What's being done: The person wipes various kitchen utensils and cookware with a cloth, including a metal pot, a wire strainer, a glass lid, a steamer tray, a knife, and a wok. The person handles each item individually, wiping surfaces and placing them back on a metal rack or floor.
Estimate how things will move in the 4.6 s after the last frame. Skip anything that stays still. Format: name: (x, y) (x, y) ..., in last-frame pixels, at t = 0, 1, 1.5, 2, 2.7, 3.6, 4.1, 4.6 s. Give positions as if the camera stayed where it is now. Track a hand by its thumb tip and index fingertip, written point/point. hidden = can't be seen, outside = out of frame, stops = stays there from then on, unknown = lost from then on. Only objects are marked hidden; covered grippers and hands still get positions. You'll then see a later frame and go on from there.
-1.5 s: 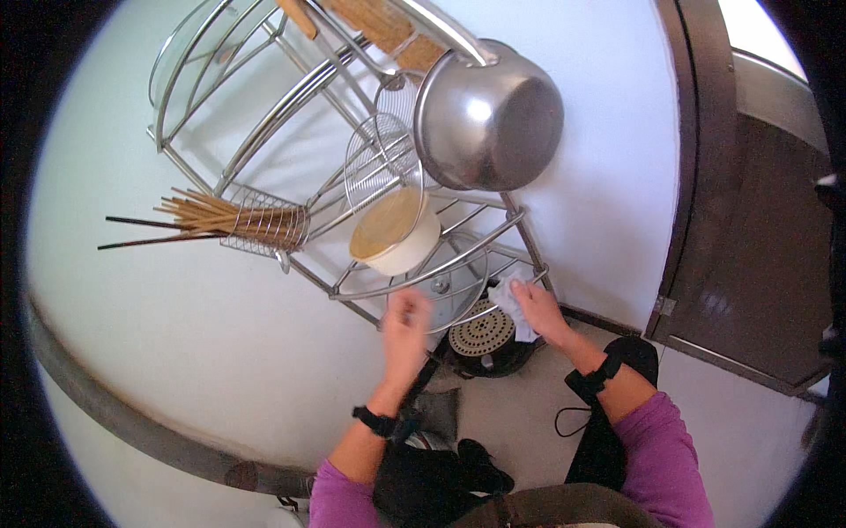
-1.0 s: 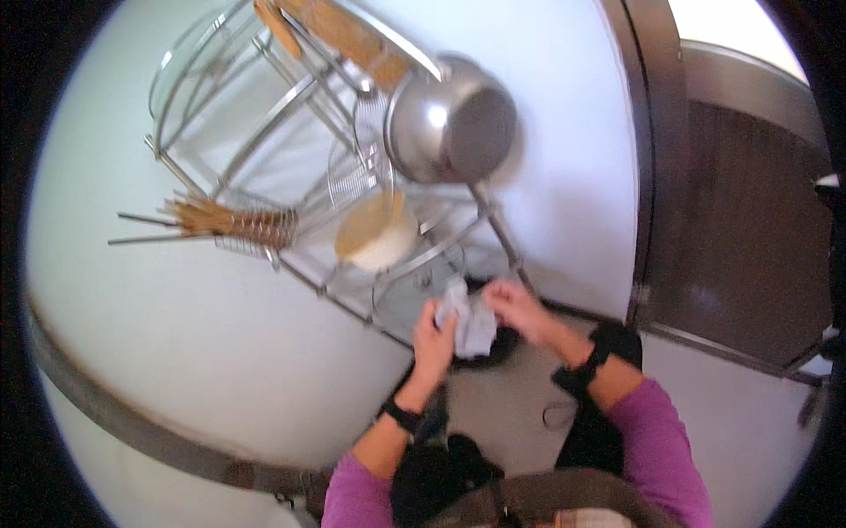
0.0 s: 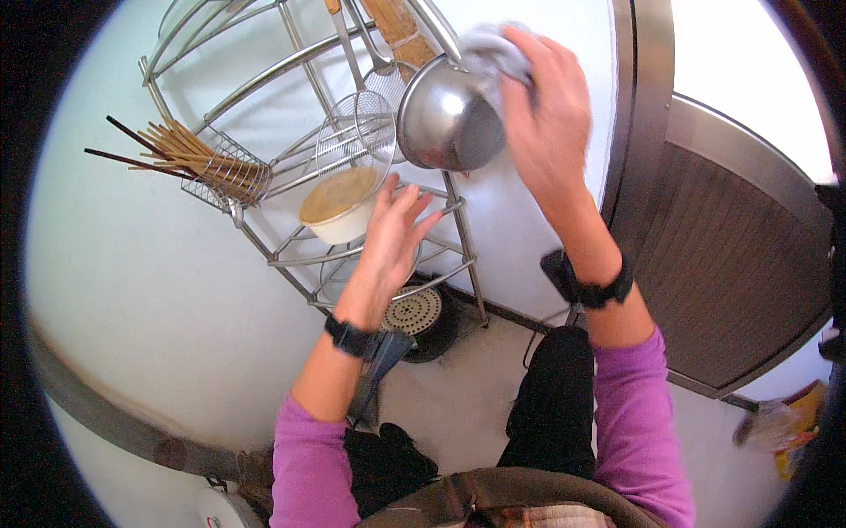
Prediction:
light gray cloth: (492, 55) (457, 181) (481, 67) (488, 167) (470, 154) (507, 156) (438, 246) (267, 195)
left hand: (412, 184)/(399, 177) (411, 161)/(430, 157) (402, 163)/(422, 157) (397, 162)/(414, 157) (399, 162)/(417, 158) (400, 161)/(419, 157) (444, 253)/(435, 228) (279, 219)/(262, 197)
right hand: (511, 81)/(515, 38) (476, 206)/(461, 189) (495, 75)/(482, 47) (490, 147)/(484, 133) (463, 178)/(472, 156) (514, 149)/(513, 137) (449, 235)/(439, 235) (376, 221)/(378, 217)

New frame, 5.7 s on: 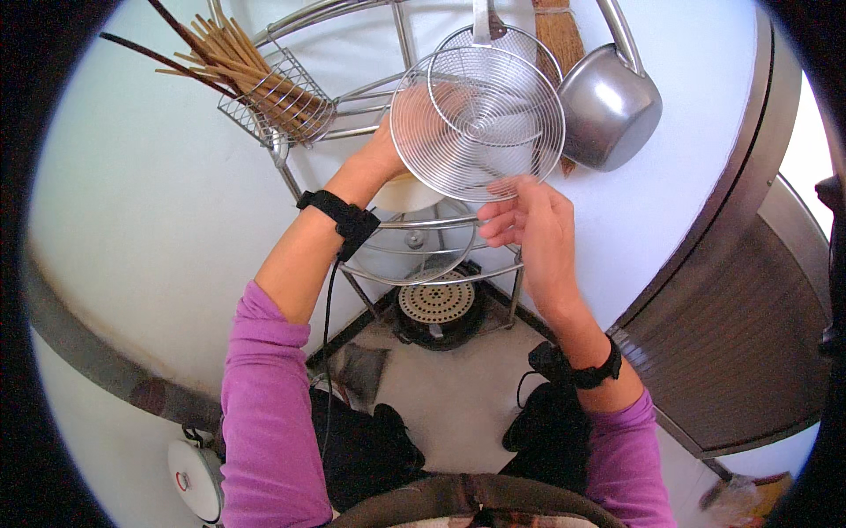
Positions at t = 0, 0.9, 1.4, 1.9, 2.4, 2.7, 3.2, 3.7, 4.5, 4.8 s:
light gray cloth: (452, 106) (440, 102) (436, 99) (432, 96) (408, 124) (391, 146) (358, 191) (244, 130) (276, 145) (293, 153)
spiral wire skimmer: (477, 124) (477, 123) (476, 128) (480, 129) (447, 134) (463, 130) (486, 120) stops
fine mesh strainer: (493, 86) (470, 86) (472, 87) (483, 88) (446, 88) (457, 88) (471, 83) stops
left hand: (460, 123)/(463, 96) (425, 112)/(437, 87) (455, 101)/(466, 85) (434, 107)/(437, 98) (387, 85)/(381, 80) (394, 112)/(388, 104) (324, 186)/(331, 166) (234, 132)/(232, 118) (276, 155)/(276, 156) (295, 169)/(292, 166)
right hand: (524, 179)/(493, 189) (523, 174)/(490, 187) (521, 182)/(487, 192) (511, 200)/(482, 204) (492, 220)/(477, 230) (493, 226)/(478, 235) (492, 268)/(482, 276) (618, 320)/(620, 321) (614, 337)/(620, 340) (613, 338)/(619, 344)

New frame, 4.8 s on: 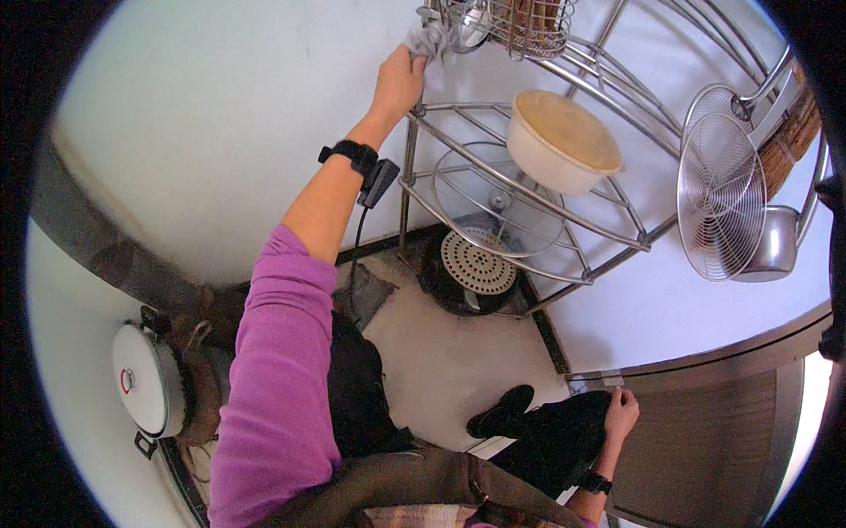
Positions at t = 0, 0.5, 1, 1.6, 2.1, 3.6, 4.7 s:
light gray cloth: (427, 41) (406, 114) (412, 171) (426, 137) (481, 210) (355, 319) (353, 356)
left hand: (420, 59)/(415, 54) (396, 113)/(393, 106) (407, 169)/(402, 164) (416, 138)/(423, 111) (454, 213)/(484, 195) (340, 322)/(343, 308) (323, 366)/(339, 341)
right hand: (618, 389)/(617, 394) (618, 387)/(619, 392) (619, 388)/(618, 394) (616, 386)/(615, 391) (615, 389)/(614, 393) (583, 394)/(586, 400) (493, 382)/(500, 363)

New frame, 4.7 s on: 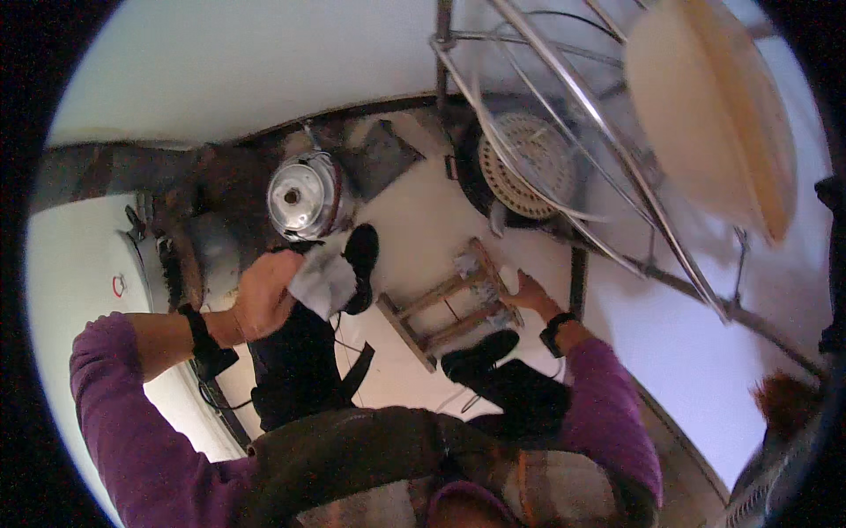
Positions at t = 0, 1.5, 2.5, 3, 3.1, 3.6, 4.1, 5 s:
light gray cloth: (322, 281) (324, 394) (321, 389) (307, 352) (269, 319) (47, 267) hidden hidden
small wooden folding stool: (449, 304) (394, 347) (361, 369) (343, 447) (343, 447) (343, 447) hidden hidden
left hand: (287, 288)/(307, 264) (308, 405)/(310, 394) (306, 402)/(305, 390) (290, 357)/(292, 340) (255, 327)/(253, 307) unknown
right hand: (499, 298)/(516, 275) (386, 386)/(385, 377) (388, 370)/(393, 343) (487, 368)/(499, 340) (507, 375)/(517, 341) (614, 415)/(627, 389) (637, 524)/(651, 482) (645, 508)/(659, 472)

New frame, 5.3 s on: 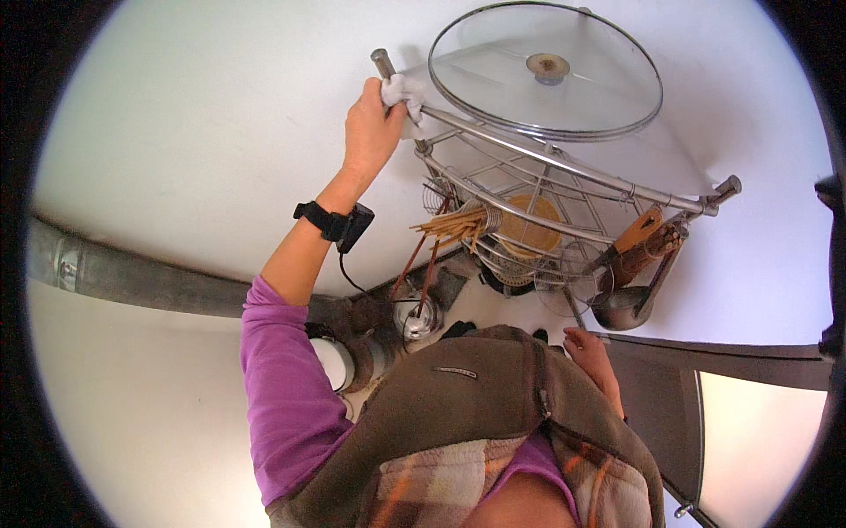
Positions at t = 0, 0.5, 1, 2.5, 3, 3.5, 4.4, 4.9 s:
light gray cloth: (403, 98) (405, 123) (479, 177) (752, 216) (736, 190) (695, 225) (527, 233) (476, 198)
left hand: (400, 104)/(385, 96) (405, 123)/(393, 108) (467, 177)/(476, 154) unknown
right hand: (567, 342)/(567, 330) (563, 342)/(565, 331) (568, 339)/(570, 326) (758, 228)/(765, 200) (745, 206)/(752, 184) (686, 241)/(699, 221) (537, 254)/(522, 237) (494, 216)/(478, 201)

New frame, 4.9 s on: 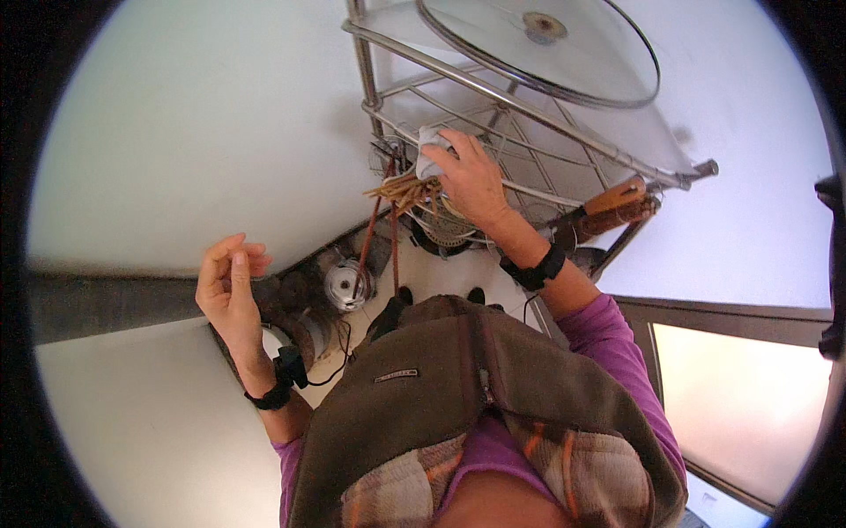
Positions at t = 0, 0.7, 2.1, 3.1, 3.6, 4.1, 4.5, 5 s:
light gray cloth: (431, 152) (406, 90) (570, 114) (519, 98) (508, 110) (497, 123) (487, 134) (420, 94)
left hand: (237, 251)/(240, 236) (222, 295)/(225, 286) (236, 267)/(242, 260) (262, 237)/(269, 232) (252, 248)/(258, 244) (277, 223)/(284, 220) (274, 235)/(279, 231) (241, 267)/(248, 261)
right hand: (450, 171)/(434, 154) (419, 95)/(408, 82) (564, 116)/(563, 109) (508, 105)/(508, 97) (474, 92)/(471, 85) (576, 155)/(580, 151) (483, 130)/(491, 115) (433, 103)/(428, 89)

